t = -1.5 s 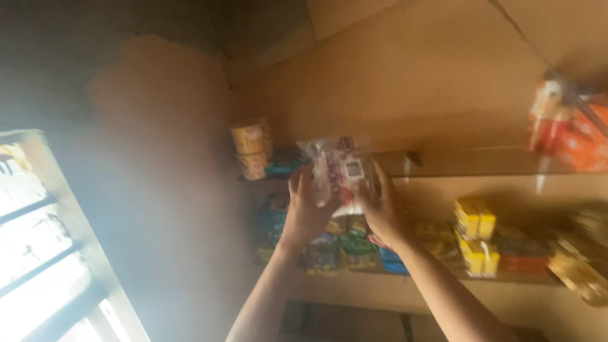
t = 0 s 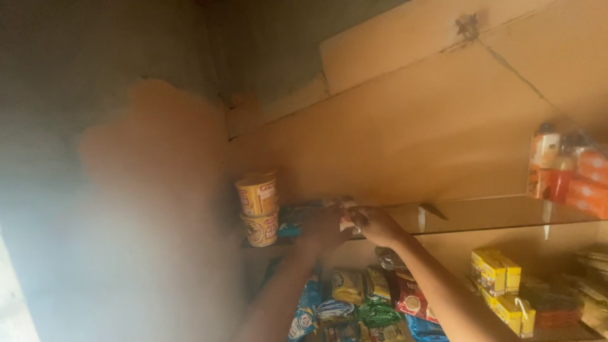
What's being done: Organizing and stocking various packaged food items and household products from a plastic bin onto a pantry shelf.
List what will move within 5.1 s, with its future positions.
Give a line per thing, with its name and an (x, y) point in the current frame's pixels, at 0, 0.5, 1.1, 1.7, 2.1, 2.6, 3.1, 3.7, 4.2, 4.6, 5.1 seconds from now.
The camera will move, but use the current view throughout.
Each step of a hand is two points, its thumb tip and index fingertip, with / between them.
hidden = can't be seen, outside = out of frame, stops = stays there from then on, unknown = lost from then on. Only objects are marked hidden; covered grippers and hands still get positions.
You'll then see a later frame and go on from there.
clear packet with purple and red print: (339, 214) (340, 213) (363, 180) stops
left hand: (354, 234)/(348, 220) (352, 230)/(346, 213) (461, 319)/(455, 297) outside outside outside outside outside outside outside outside
right hand: (349, 213)/(343, 221) (352, 217)/(349, 219) (465, 310)/(459, 301) outside outside outside outside outside outside outside outside

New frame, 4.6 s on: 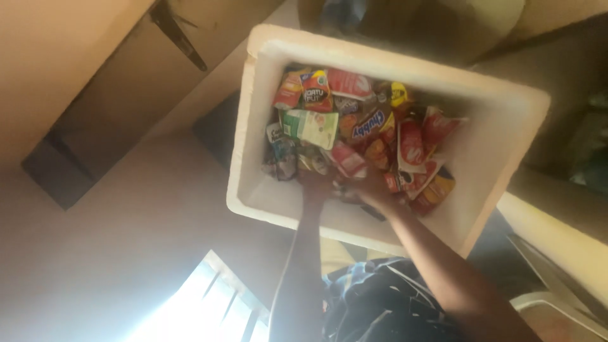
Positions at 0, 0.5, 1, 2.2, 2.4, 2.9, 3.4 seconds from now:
red and white sauce pouch: (410, 145) (428, 147) (417, 147) hidden hidden hidden hidden
left hand: (346, 177)/(319, 161) (418, 173)/(403, 159) (338, 176)/(331, 161) outside/(243, 320) unknown
right hand: (338, 182)/(348, 154) (420, 176)/(423, 159) (347, 186)/(348, 168) (265, 266)/(249, 211) unknown

